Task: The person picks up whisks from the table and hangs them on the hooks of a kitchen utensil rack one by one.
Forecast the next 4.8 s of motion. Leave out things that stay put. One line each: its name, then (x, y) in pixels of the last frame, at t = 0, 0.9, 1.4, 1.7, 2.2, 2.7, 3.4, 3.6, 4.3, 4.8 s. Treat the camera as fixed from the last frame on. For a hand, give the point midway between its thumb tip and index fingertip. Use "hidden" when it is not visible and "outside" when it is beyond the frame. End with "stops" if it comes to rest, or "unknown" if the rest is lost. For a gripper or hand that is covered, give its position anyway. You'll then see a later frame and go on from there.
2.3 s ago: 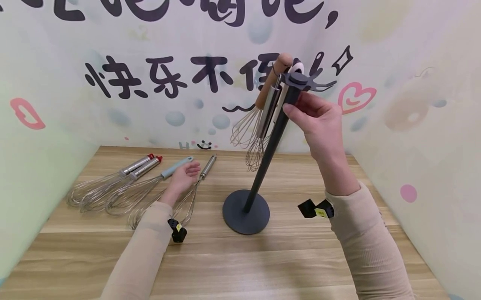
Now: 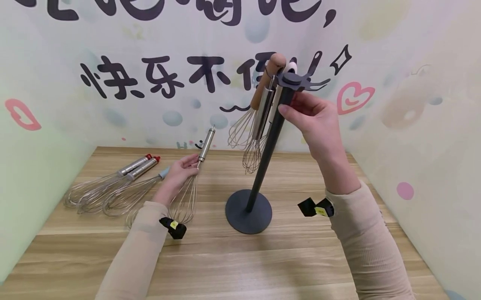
all-steel whisk with loop handle: (197, 168) (193, 151) (199, 138) (209, 138) (227, 145) (238, 149) (240, 150) (240, 151) (246, 151) (253, 150)
left hand: (197, 162) (195, 140) (202, 129) (211, 128) (230, 136) (243, 139) (245, 141) (246, 141) (249, 142) (253, 143)

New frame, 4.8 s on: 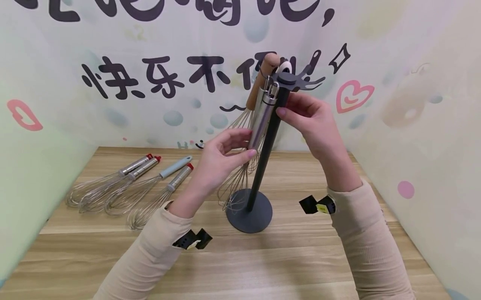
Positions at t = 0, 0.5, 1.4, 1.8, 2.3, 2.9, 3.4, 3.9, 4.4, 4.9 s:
left hand: (252, 142) (252, 141) (240, 138) (220, 133) (188, 143) (173, 167) (173, 175) (177, 177) stops

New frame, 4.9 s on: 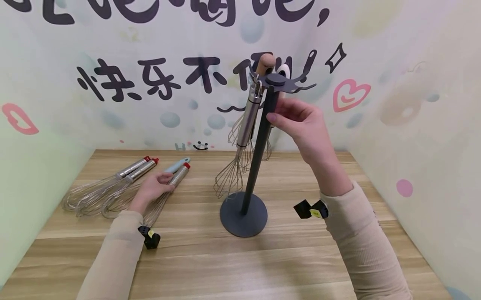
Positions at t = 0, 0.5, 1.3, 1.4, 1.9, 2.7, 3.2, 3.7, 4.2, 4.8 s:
steel whisk with red tip: (166, 193) (166, 182) (173, 159) (175, 157) (182, 145) (192, 136) (199, 135) (204, 135) stops
dark gray utensil rack: (256, 161) (255, 161) (254, 160) (254, 160) (250, 157) (243, 154) stops
left hand: (173, 180) (171, 170) (177, 143) (180, 140) (185, 131) (191, 123) (198, 120) (202, 120) stops
right hand: (269, 113) (268, 112) (264, 109) (263, 109) (260, 106) (250, 101) (245, 100) (246, 102) stops

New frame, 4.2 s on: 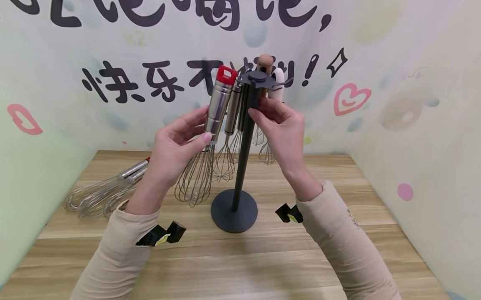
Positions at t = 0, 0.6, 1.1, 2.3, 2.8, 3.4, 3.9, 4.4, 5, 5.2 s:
steel whisk with red tip: (209, 138) (209, 136) (210, 137) (224, 137) (227, 138) (225, 139) (221, 136) stops
left hand: (207, 122) (208, 120) (212, 119) (223, 128) (224, 129) (215, 127) (193, 123) (174, 137) (158, 164) (155, 170)
right hand: (251, 106) (252, 106) (252, 107) (286, 86) (283, 81) (282, 81) (280, 84) (280, 84) (280, 90) (275, 97)

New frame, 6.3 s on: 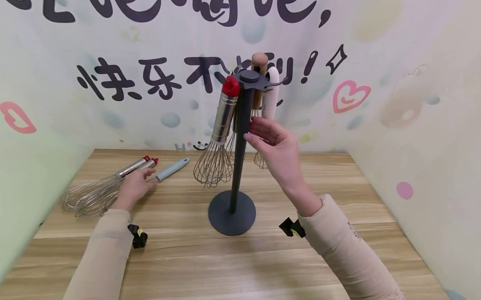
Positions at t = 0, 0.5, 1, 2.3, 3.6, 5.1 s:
whisk with light blue handle: (150, 182) (149, 183) (146, 183) (154, 139) (184, 137) (191, 143)
dark gray utensil rack: (239, 156) (238, 156) (239, 154) (232, 152) stops
left hand: (156, 177) (154, 178) (151, 177) (157, 138) (185, 137) (191, 143)
right hand: (247, 129) (240, 134) (238, 138) (230, 134) stops

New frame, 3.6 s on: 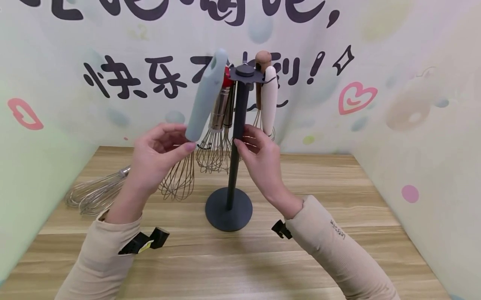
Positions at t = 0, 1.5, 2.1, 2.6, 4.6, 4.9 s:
whisk with light blue handle: (192, 137) (197, 143) (207, 143) (212, 143) stops
left hand: (191, 137) (197, 143) (207, 147) (209, 149) (126, 174) (126, 175)

